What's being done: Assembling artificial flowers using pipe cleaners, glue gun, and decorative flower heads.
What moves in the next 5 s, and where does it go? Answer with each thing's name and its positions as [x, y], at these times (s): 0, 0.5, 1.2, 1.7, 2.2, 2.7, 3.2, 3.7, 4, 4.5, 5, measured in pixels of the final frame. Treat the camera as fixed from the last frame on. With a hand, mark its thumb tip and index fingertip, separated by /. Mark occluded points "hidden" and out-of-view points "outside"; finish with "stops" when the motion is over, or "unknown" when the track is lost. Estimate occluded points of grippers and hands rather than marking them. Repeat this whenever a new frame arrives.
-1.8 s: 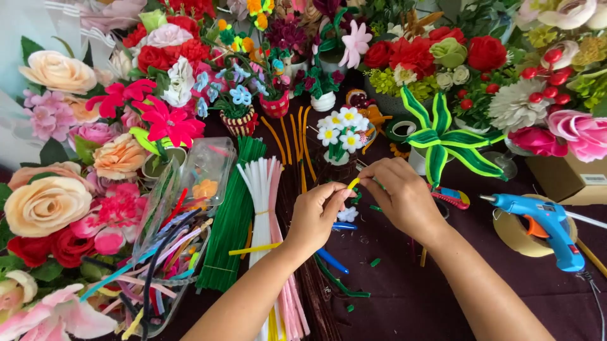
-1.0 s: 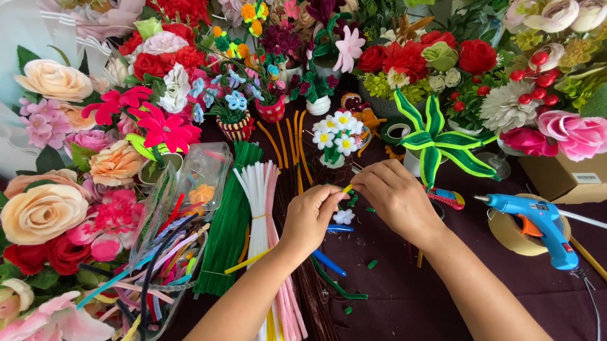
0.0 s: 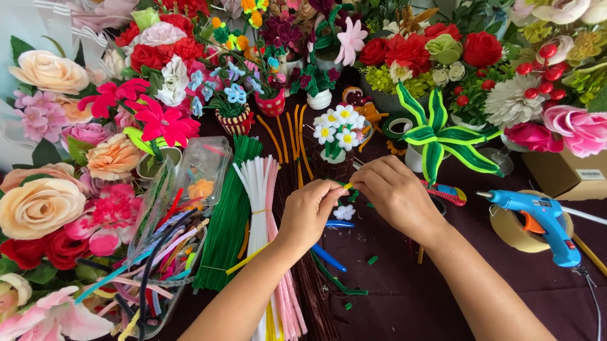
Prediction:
yellow pipe cleaner: [256, 254] [339, 179] [341, 182] [258, 253] [338, 180] [336, 176] [313, 196] [342, 187] [344, 185] [306, 164] [285, 178]
blue-handled wire cutters: [326, 241] [326, 241] [326, 241] [326, 241] [326, 241] [326, 241] [326, 241] [326, 241] [326, 241] [326, 241] [332, 204]
left hand: [343, 187]/[345, 195] [333, 185]/[340, 191] [336, 184]/[340, 192] [341, 187]/[345, 194] [333, 184]/[343, 191] [330, 183]/[340, 187] [330, 181]/[339, 187] [337, 188]/[338, 194] [340, 187]/[341, 194] [304, 167]/[313, 167] [285, 160]/[292, 156]
right hand: [354, 180]/[351, 178] [359, 167]/[365, 175] [354, 171]/[355, 175] [352, 180]/[353, 181] [352, 175]/[350, 167] [355, 177]/[348, 172] [348, 180]/[356, 184] [351, 183]/[348, 177] [349, 184]/[348, 185] [317, 274]/[320, 216] [340, 225]/[334, 188]

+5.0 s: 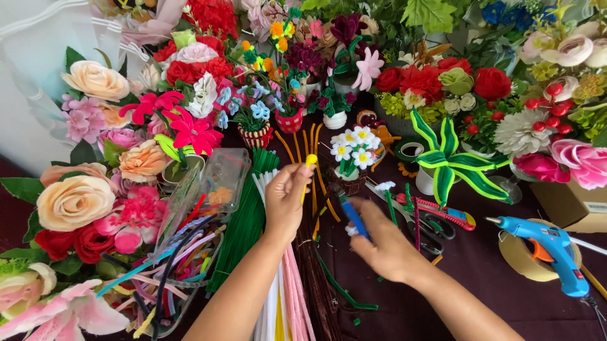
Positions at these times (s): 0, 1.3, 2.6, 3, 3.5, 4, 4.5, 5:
yellow pipe cleaner: [304, 189] [329, 203] [278, 242] stops
small yellow pipe cleaner coil: hidden hidden [323, 177] [346, 193] [373, 218] [378, 222] [383, 226] [383, 226]
blue-handled wire cutters: [352, 214] [354, 208] [335, 243] [336, 265] stops
small white pipe cleaner flower: [352, 230] [352, 230] [352, 230] [352, 230] [352, 230] [354, 222] [364, 212] [364, 213]
left hand: [306, 172]/[312, 169] [336, 182]/[344, 188] [320, 177]/[324, 180] [346, 192]/[347, 192] [346, 198]/[352, 194] [343, 205]/[355, 197] [359, 216]/[354, 214] [359, 211]/[356, 207]
right hand: [354, 238]/[349, 202] [350, 215]/[346, 203] [330, 256]/[344, 233] [346, 235]/[358, 239] [376, 217]/[373, 214] [359, 222]/[354, 217] [384, 211]/[380, 197] [577, 281]/[590, 296]

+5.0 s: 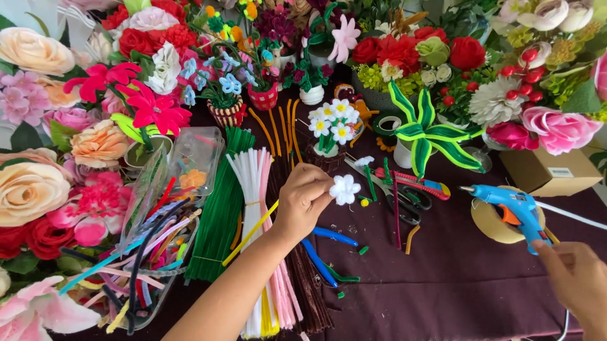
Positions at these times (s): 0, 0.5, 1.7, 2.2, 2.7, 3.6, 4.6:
small white pipe cleaner flower: [344, 189] [338, 185] [310, 162] [318, 165] stops
blue hot glue gun: [515, 206] [514, 205] [383, 170] [374, 179] stops
left hand: [339, 189]/[336, 184] [337, 188]/[337, 188] [301, 167]/[305, 164] [309, 170]/[314, 165] stops
right hand: [538, 241]/[548, 254] [537, 235]/[521, 245] [380, 190]/[382, 158] [370, 198]/[375, 172] [371, 197]/[378, 179] [368, 191]/[388, 201] [371, 192]/[381, 189]

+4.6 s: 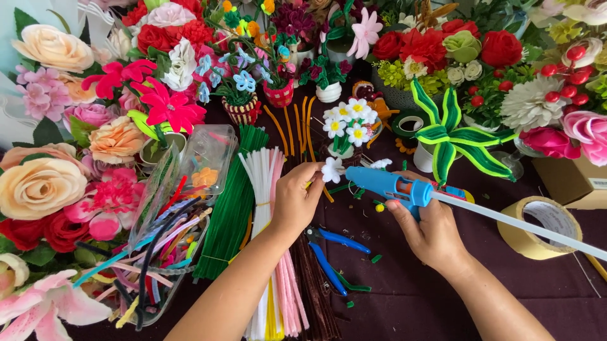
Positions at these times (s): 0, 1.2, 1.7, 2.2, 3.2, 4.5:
small yellow pipe cleaner coil: [379, 207] [379, 207] [379, 207] [380, 207] [372, 190] [347, 182]
small white pipe cleaner flower: [332, 170] [335, 169] [325, 165] [326, 167] [342, 180] [346, 185]
blue hot glue gun: [396, 189] outside [568, 226] stops
left hand: [322, 173]/[327, 168] [337, 180]/[335, 164] [327, 176]/[326, 160] [329, 173]/[329, 162] [340, 182]/[338, 174] [343, 183]/[344, 180]
right hand: [387, 200]/[399, 196] outside [572, 224]/[589, 251] [386, 204]/[382, 203] [378, 190]/[372, 187] [359, 176]/[354, 178]

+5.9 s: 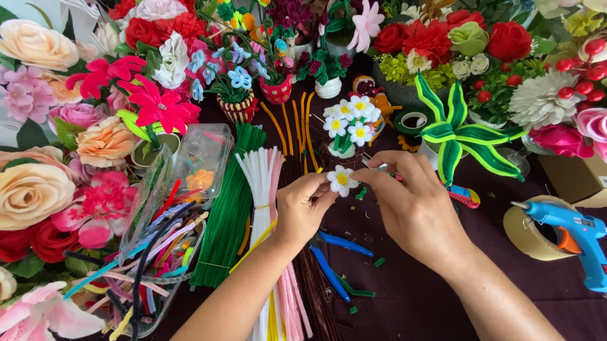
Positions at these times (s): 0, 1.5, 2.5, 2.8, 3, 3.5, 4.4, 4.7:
small yellow pipe cleaner coil: [342, 179] [350, 187] [354, 193] [354, 180] [349, 180] [348, 183] [345, 181] [342, 177]
small white pipe cleaner flower: [342, 180] [350, 189] [353, 194] [353, 180] [348, 180] [347, 183] [344, 181] [341, 177]
left hand: [340, 190]/[335, 179] [347, 184]/[347, 189] [345, 188]/[351, 195] [338, 188]/[346, 170] [351, 189]/[350, 170] [342, 189]/[341, 177] [343, 186]/[341, 172] [338, 184]/[339, 171]
right hand: [378, 182]/[358, 173] [342, 210]/[345, 172] [361, 188]/[354, 179] [362, 176]/[357, 172] [353, 182]/[351, 176] [356, 175]/[351, 175] [353, 177]/[349, 184] [351, 179]/[346, 181]

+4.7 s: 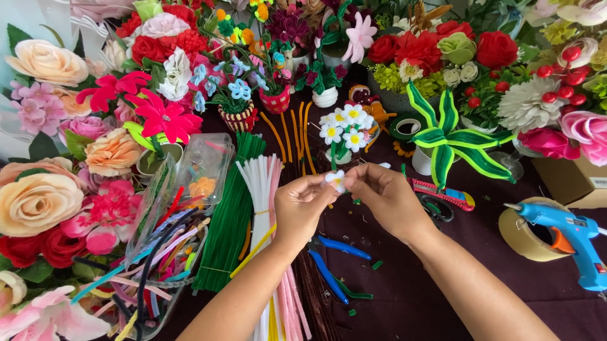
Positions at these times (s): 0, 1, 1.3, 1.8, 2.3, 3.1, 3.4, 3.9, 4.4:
left hand: [333, 188]/[334, 176] [336, 184]/[336, 174] [340, 188]/[337, 179] [344, 191]/[341, 181] [346, 193]/[343, 183] [334, 185]/[333, 176] [336, 183]/[335, 175] [339, 189]/[341, 178] [332, 186]/[339, 174]

